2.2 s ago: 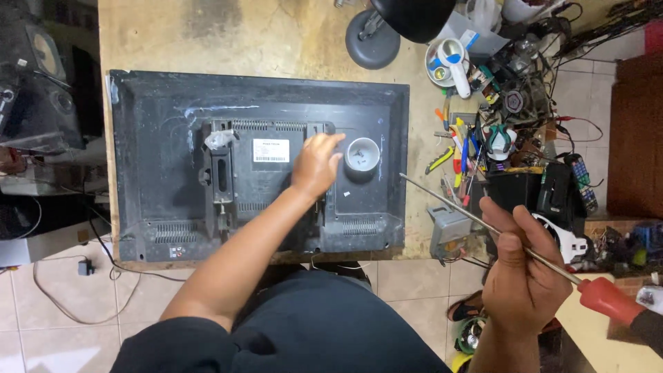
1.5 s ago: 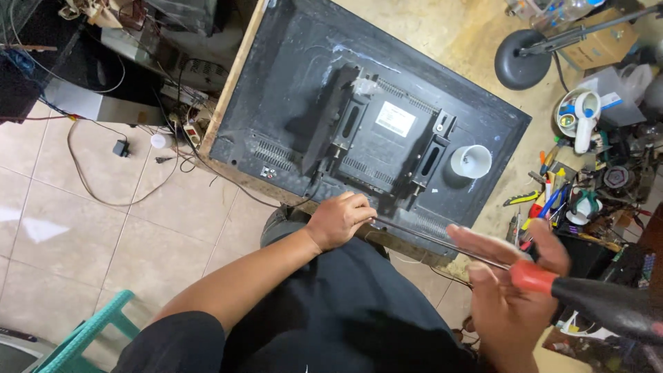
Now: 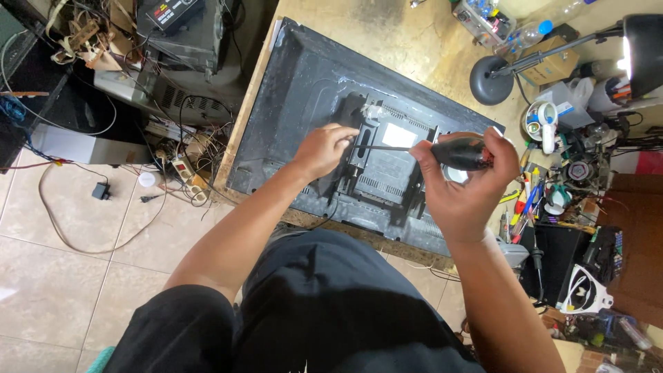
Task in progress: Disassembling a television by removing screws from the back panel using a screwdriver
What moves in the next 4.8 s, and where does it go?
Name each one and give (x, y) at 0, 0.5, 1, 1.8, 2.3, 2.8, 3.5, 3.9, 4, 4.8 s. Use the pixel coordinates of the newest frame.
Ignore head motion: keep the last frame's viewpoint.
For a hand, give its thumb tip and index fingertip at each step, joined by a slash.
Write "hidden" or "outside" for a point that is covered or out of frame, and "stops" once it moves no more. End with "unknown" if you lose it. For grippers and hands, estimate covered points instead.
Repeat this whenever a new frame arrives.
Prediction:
long screwdriver with red and black handle: (435, 151) (433, 158) (431, 164) (408, 150) (449, 164) (570, 282) (561, 356) (533, 324) (519, 308) (506, 240)
left hand: (345, 142)/(357, 132) (340, 146)/(353, 131) (347, 143)/(353, 139) (358, 155)/(369, 152) (284, 212)/(301, 173) (265, 198)/(290, 175) (267, 207)/(289, 167) (266, 206)/(288, 168) (270, 210)/(290, 168) (283, 209)/(304, 173)
right hand: (417, 150)/(485, 137) (418, 155)/(484, 145) (415, 160)/(480, 149) (416, 163)/(420, 143) (465, 168)/(486, 155) (590, 354)/(589, 333) outside (575, 350)/(587, 346) (561, 332)/(576, 331) (545, 261)/(565, 259)

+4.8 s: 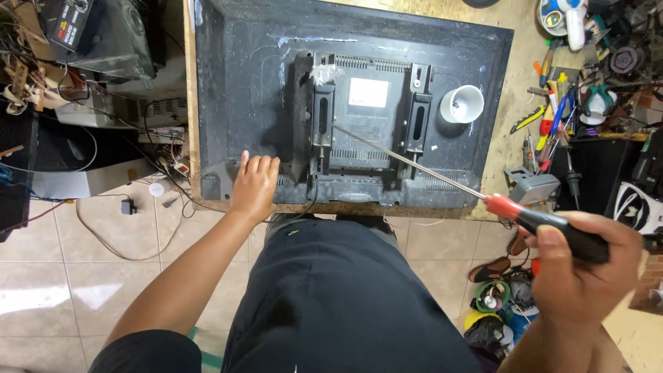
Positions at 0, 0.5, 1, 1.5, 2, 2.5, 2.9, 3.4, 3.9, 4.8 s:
long screwdriver with red and black handle: (500, 206) (395, 157) (369, 104) (362, 111) (353, 126) (352, 123) (349, 121) (352, 132) (371, 119) (368, 102)
left hand: (270, 201)/(277, 159) (331, 135)/(341, 126) (320, 131)/(332, 128) (322, 129)/(333, 128) (312, 130)/(334, 124) (319, 125)/(335, 122) (320, 124)/(332, 121) (322, 136)/(355, 119) (345, 130)/(329, 128) (345, 130)/(346, 114)
right hand: (550, 227)/(578, 221) (404, 167)/(430, 152) (337, 111)/(401, 78) (324, 115)/(400, 91) (322, 100)/(420, 93) (324, 100)/(419, 96) (316, 92)/(414, 90) (381, 136)/(377, 131) (336, 147)/(395, 110) (356, 116)/(351, 111)

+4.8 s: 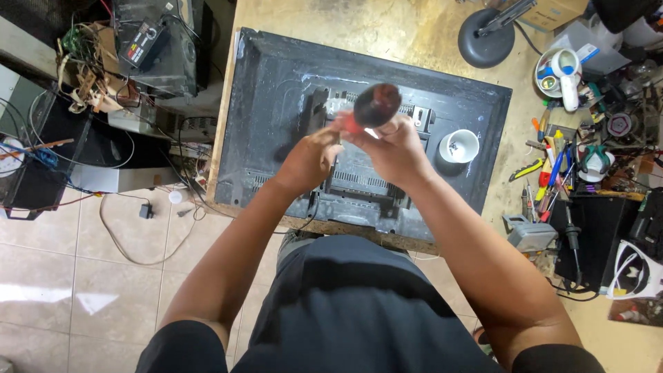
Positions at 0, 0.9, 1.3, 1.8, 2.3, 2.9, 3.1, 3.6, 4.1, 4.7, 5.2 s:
long screwdriver with red and black handle: (353, 122) (343, 125) (361, 111) (454, 132) outside outside (628, 114) (389, 33) (396, 46) (363, 47) (355, 52)
small metal screw: hidden hidden (326, 147) (342, 143) hidden hidden hidden hidden hidden hidden hidden
left hand: (341, 151)/(343, 138) (338, 148)/(333, 142) (322, 149)/(313, 139) (354, 156)/(353, 136) (448, 154)/(456, 152) (414, 119)/(421, 108) (411, 114)/(420, 96) (359, 83)/(363, 81) (330, 108)/(332, 107) (344, 99)/(348, 94) (341, 103)/(346, 102)
right hand: (343, 133)/(339, 128) (331, 133)/(329, 126) (342, 128)/(335, 115) (403, 139)/(401, 128) (643, 222)/(660, 215) (654, 167)/outside (570, 112)/(573, 98) (375, 44)/(375, 45) (365, 57)/(365, 55) (347, 54)/(344, 53) (341, 61)/(340, 58)

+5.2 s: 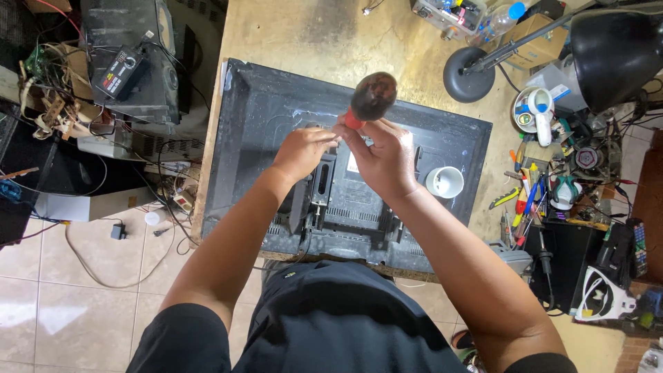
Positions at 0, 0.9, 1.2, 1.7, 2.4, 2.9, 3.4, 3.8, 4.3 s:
long screwdriver with red and black handle: (354, 117) (351, 120) (350, 122) (365, 116) (361, 118) (379, 130) (355, 129) (381, 127) (473, 162)
left hand: (333, 142)/(338, 141) (340, 148)/(333, 132) (338, 139)/(344, 138) (333, 143)/(347, 135) (341, 141)/(340, 134) (342, 146)/(340, 139) (337, 145)/(336, 136) (322, 145)/(321, 134) (341, 156)/(345, 132)
right hand: (341, 125)/(340, 122) (340, 139)/(346, 132) (334, 151)/(333, 109) (347, 129)/(343, 119) (342, 139)/(342, 124) (343, 139)/(350, 129) (343, 142)/(345, 130) (357, 143)/(353, 138) (423, 162)/(417, 154)

